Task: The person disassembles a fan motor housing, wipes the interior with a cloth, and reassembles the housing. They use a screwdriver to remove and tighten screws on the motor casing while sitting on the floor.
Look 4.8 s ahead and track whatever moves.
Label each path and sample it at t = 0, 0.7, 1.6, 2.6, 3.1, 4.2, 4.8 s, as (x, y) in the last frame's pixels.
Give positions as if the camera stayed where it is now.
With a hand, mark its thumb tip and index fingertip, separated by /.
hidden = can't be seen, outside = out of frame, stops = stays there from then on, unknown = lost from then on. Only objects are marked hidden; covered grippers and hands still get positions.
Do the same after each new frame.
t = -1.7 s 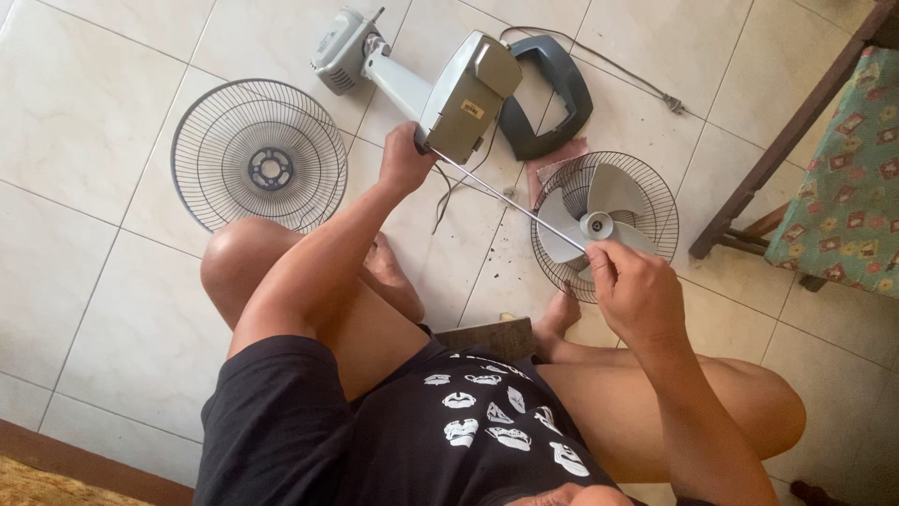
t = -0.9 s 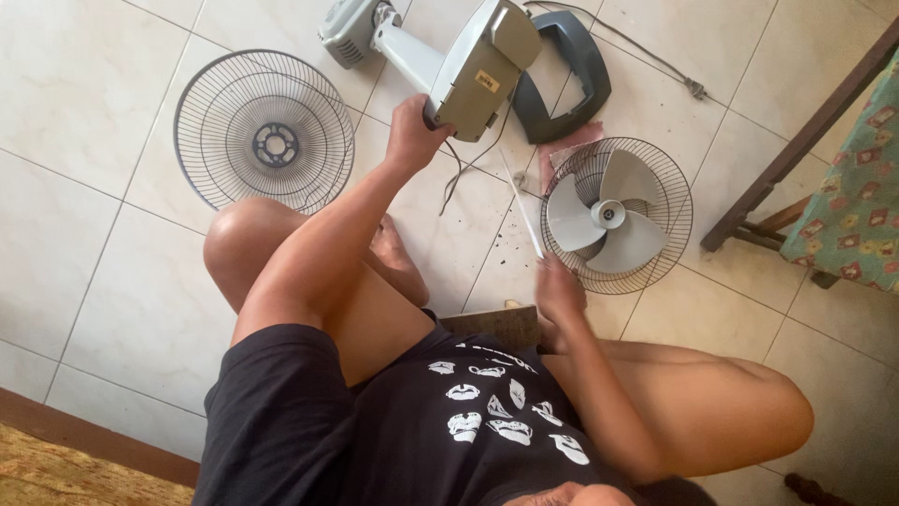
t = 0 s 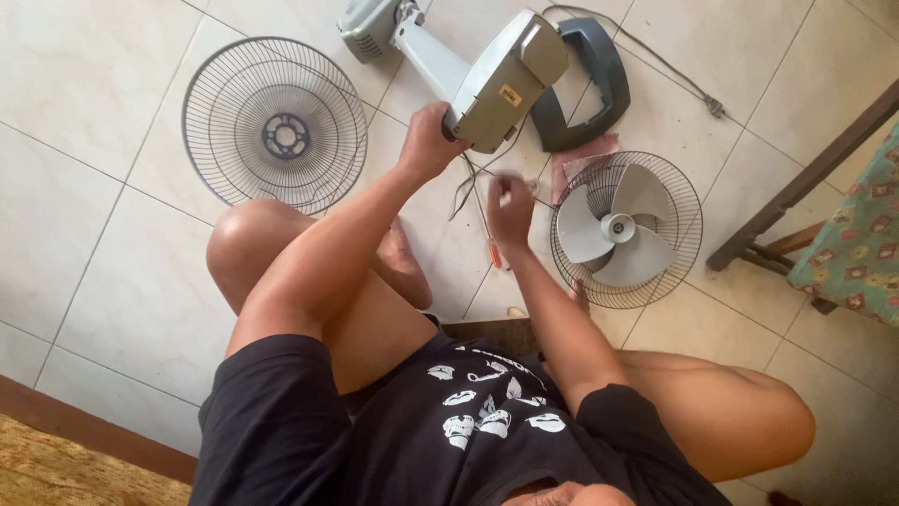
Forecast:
gray fan body with motor and base housing: (461, 77) (465, 79) (469, 80) (471, 83) (471, 90) (476, 85) (478, 94)
left hand: (470, 139)/(452, 126) (464, 134)/(449, 130) (463, 142)/(454, 131) (467, 145)/(456, 138) (460, 147)/(457, 140) (468, 146)/(462, 138) (472, 154)/(458, 145)
right hand: (493, 181)/(497, 183) (458, 128)/(464, 141) (464, 137)/(466, 132) (464, 138)/(470, 138) (463, 153)/(473, 145) (476, 140)/(482, 144) (539, 186)/(545, 193)

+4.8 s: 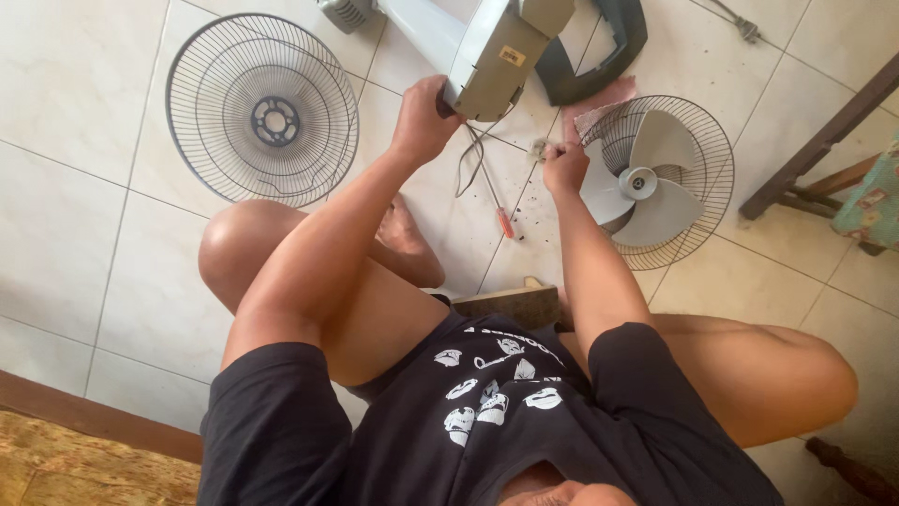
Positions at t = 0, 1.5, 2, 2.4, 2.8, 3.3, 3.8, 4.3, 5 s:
gray fan body with motor and base housing: (466, 42) (438, 1) (426, 2) outside (436, 6) (441, 53) (440, 67) (446, 51) (451, 7)
gray cover plate with barcode sticker: (513, 51) (479, 22) (455, 38) (456, 36) (458, 102) (538, 171) (513, 246) (498, 236) (493, 223)
left hand: (465, 114)/(449, 105) (454, 68)/(426, 80) (419, 35)/(421, 81) (409, 22)/(418, 70) (412, 25)/(414, 54) (382, 27)/(394, 68) (381, 33)/(390, 83) (381, 31)/(394, 78) (383, 26)/(395, 74)
right hand: (546, 140)/(552, 147) (466, 96)/(477, 60) outside outside outside (561, 131)/(592, 101) (511, 227)/(523, 204) (500, 220)/(517, 201) (530, 157)/(554, 151)

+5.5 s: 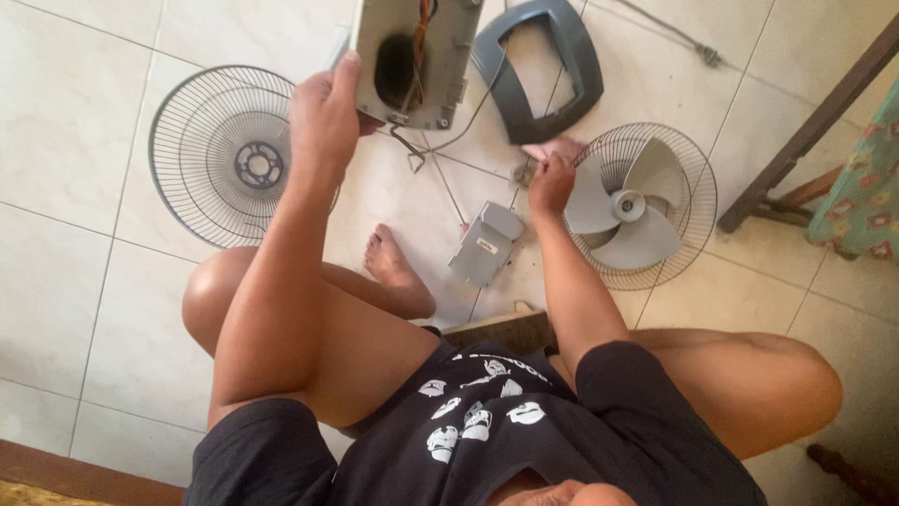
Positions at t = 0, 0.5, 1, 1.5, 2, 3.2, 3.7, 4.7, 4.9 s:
gray fan body with motor and base housing: (416, 56) (421, 37) (398, 28) (387, 16) outside (398, 13) (406, 8) outside outside
pink cloth: (556, 150) (583, 84) (460, 9) (443, 14) (418, 14) outside (485, 16) outside outside
left hand: (348, 54)/(370, 86) (356, 51)/(369, 99) (351, 40)/(354, 91) (351, 44)/(367, 95) (369, 59)/(376, 91) (345, 41)/(368, 81) (348, 38)/(368, 81) (383, 59)/(384, 91) (381, 65)/(388, 95)
right hand: (541, 154)/(548, 146) (587, 101)/(587, 100) (455, 86)/(455, 88) (438, 103)/(442, 115) (351, 33)/(376, 16) outside (424, 127)/(416, 109) (364, 5)/outside outside

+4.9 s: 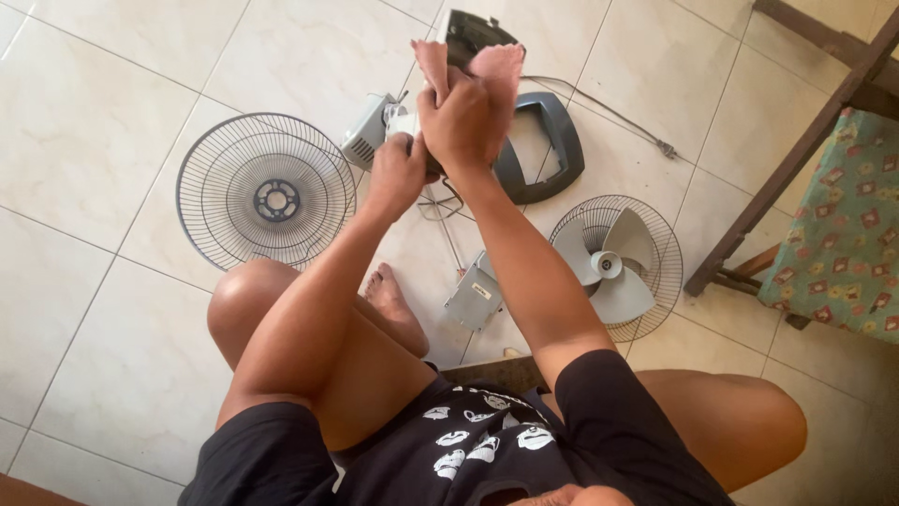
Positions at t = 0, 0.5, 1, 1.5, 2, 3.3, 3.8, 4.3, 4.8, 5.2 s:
gray fan body with motor and base housing: (471, 49) (472, 49) (461, 91) (463, 99) (453, 94) (474, 81) (471, 81) (472, 90) (464, 86) (453, 105)
pink cloth: (485, 73) (489, 81) (499, 113) (545, 105) (480, 100) (458, 93) (443, 85) (452, 83) (430, 117) (515, 133)
left hand: (424, 132)/(423, 156) (428, 132)/(425, 164) (417, 113)/(417, 147) (413, 112)/(413, 149) (411, 115)/(412, 150) (415, 126)/(411, 156) (412, 121)/(410, 154) (413, 122)/(410, 156) (404, 122)/(402, 153) (401, 121)/(405, 155)
right hand: (428, 82)/(433, 79) (439, 79)/(441, 86) (466, 154)/(470, 134) (550, 122)/(542, 115) (463, 136)/(475, 122) (442, 112)/(445, 112) (447, 98)/(445, 87) (430, 115)/(433, 124) (443, 137)/(437, 135) (521, 150)/(521, 139)

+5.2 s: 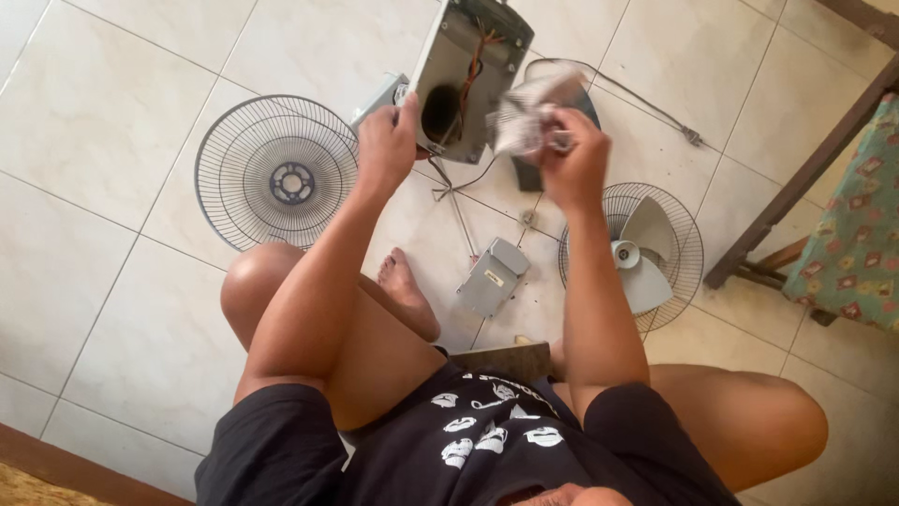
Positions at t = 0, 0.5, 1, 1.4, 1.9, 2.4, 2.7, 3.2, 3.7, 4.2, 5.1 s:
gray fan body with motor and base housing: (468, 77) (465, 93) (455, 137) (453, 142) (456, 145) (463, 133) (459, 119) (456, 85) (431, 60) (417, 78) (428, 74)
gray cover plate with barcode sticker: (493, 277) (493, 277) (493, 277) (493, 277) (493, 277) (502, 281) (500, 283) (543, 208) (452, 93) (420, 99) (428, 84)
pink cloth: (531, 110) (498, 191) (451, 183) stops
left hand: (412, 94)/(417, 131) (413, 97)/(419, 130) (411, 110)/(418, 139) (411, 112)/(413, 148) (414, 117)/(427, 145) (411, 113)/(425, 139) (406, 107)/(413, 141) (399, 84)/(406, 129) (399, 82)/(408, 127) (403, 84)/(411, 127) (393, 76)/(404, 119)
right hand: (538, 127)/(539, 114) (497, 194)/(503, 185) (542, 220)/(543, 227) (534, 231)/(535, 233) (532, 238)/(532, 238) (499, 278)/(517, 249) (502, 276)/(520, 250) (591, 184)/(614, 140) (489, 25)/outside (463, 32)/outside (483, 110)/(499, 84)

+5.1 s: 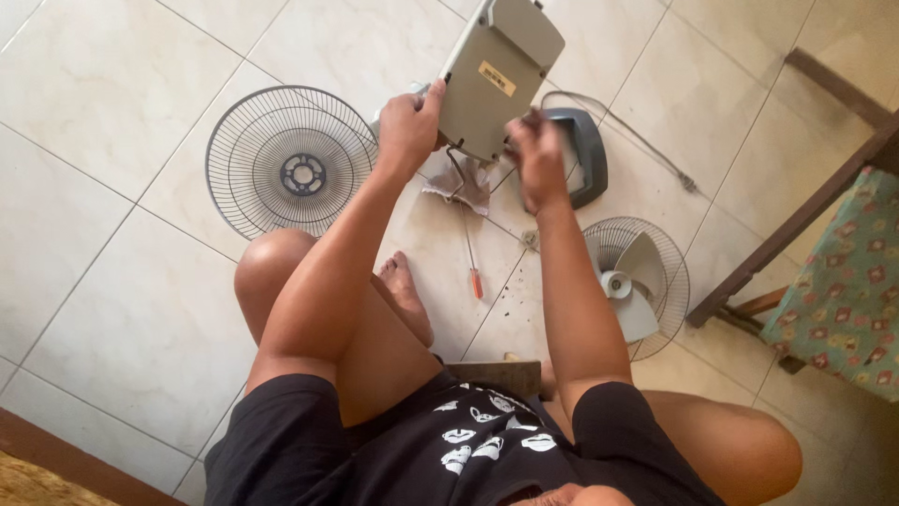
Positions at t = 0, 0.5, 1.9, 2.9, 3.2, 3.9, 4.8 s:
gray fan body with motor and base housing: (471, 84) (473, 88) (487, 110) (495, 154) (488, 152) (489, 164) (481, 165)
gray cover plate with barcode sticker: (499, 77) (499, 81) (512, 109) (512, 152) (506, 149) (508, 160) (499, 157)
left hand: (440, 81)/(441, 123) (454, 125)/(442, 128) (466, 136)/(439, 147) (491, 119)/(472, 133) (487, 109)/(476, 129) (490, 121)/(476, 140) (481, 154)/(452, 149)
right hand: (515, 125)/(528, 105) (480, 153)/(507, 107) (514, 153)/(513, 137) (548, 155)/(535, 141) (541, 154)/(527, 141) (570, 131)/(545, 141) (546, 213)/(546, 217)

